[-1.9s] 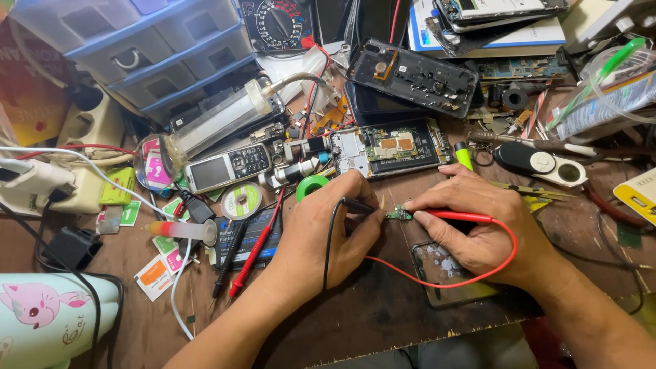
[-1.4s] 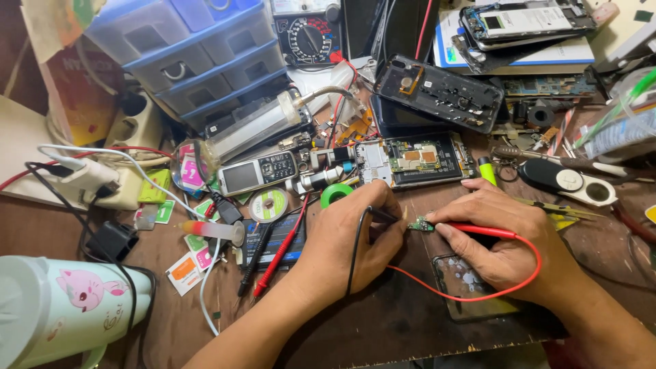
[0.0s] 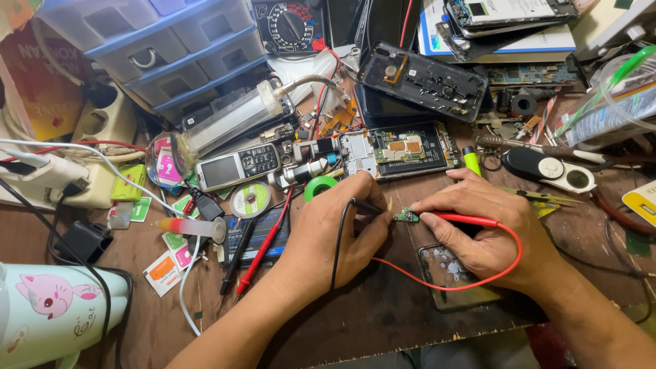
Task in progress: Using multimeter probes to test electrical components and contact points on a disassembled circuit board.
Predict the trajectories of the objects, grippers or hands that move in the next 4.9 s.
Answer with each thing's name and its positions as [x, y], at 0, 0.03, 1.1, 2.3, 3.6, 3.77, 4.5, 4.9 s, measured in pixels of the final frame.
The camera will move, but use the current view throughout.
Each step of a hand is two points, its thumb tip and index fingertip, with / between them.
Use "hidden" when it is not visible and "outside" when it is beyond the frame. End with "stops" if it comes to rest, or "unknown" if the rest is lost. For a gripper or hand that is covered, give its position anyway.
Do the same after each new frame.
right hand: [425, 218]/[419, 214] [425, 218]/[419, 214] [425, 217]/[419, 213] [420, 217]/[415, 214] [429, 217]/[421, 212] [431, 216]/[427, 207] [434, 214]/[432, 217] [430, 216]/[430, 217]

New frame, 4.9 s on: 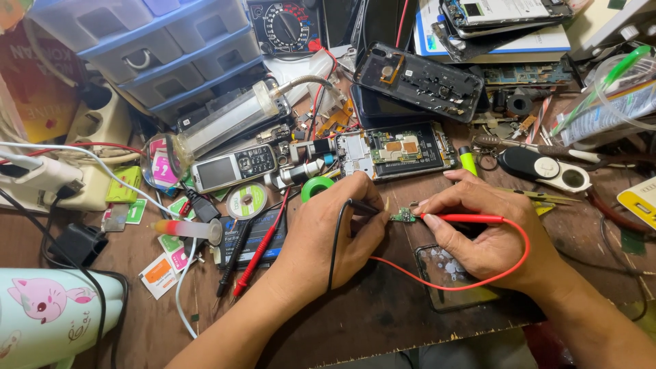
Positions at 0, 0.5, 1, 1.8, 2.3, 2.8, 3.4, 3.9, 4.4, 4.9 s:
red multimeter probe: [468, 218] [468, 217] [470, 214] [463, 213] [459, 209] [457, 213] stops

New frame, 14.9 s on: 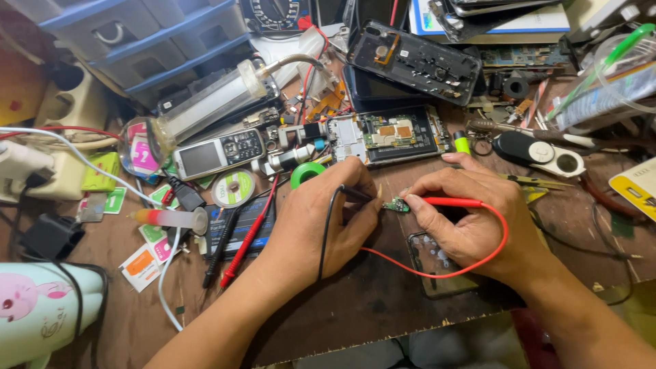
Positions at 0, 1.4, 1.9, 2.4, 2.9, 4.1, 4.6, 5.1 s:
red multimeter probe: [449, 202] [451, 201] [450, 203] [451, 204] [462, 209] [438, 211] [446, 200] [468, 210]
black multimeter probe: [356, 194] [357, 194] [357, 194] [357, 194] [350, 189] [335, 178] [342, 183] [354, 191]
left hand: [374, 203]/[364, 200] [374, 204]/[365, 200] [375, 205]/[366, 201] [377, 202]/[365, 198] [371, 200]/[361, 200] [355, 194]/[351, 188] [363, 196]/[357, 194] [377, 195]/[368, 201]
right hand: [410, 199]/[412, 199] [411, 199]/[415, 201] [410, 201]/[415, 203] [410, 203]/[415, 202] [420, 203]/[416, 200] [410, 205]/[395, 200] [409, 196]/[408, 187] [432, 197]/[420, 189]

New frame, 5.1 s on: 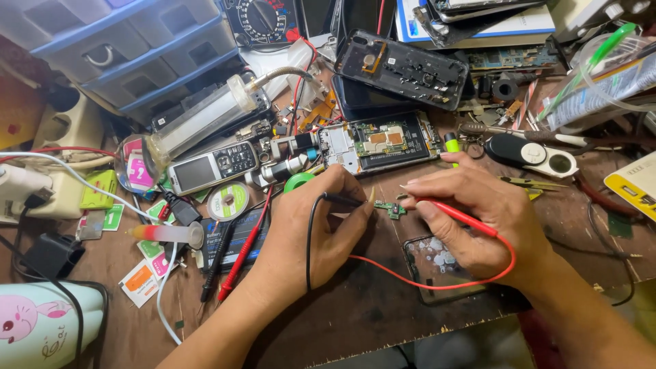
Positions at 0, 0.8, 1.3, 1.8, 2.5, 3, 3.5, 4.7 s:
red multimeter probe: [459, 215] [452, 216] [443, 230] [465, 211] [450, 219] [456, 218] stops
black multimeter probe: [344, 200] [337, 196] [344, 200] [354, 212] [351, 210] [337, 204] [354, 208] [358, 210]
left hand: [368, 204]/[359, 209] [368, 197]/[355, 201] [366, 201]/[355, 203] [376, 216]/[365, 221] [372, 213]/[361, 216] [360, 211]/[351, 210] [382, 208]/[372, 215] [380, 211]/[371, 214]
right hand: [423, 203]/[411, 195] [414, 216]/[401, 207] [408, 233]/[394, 224] [427, 202]/[417, 201] [416, 214]/[405, 208] [420, 210]/[411, 209] [424, 207]/[411, 204] [422, 205]/[410, 203]

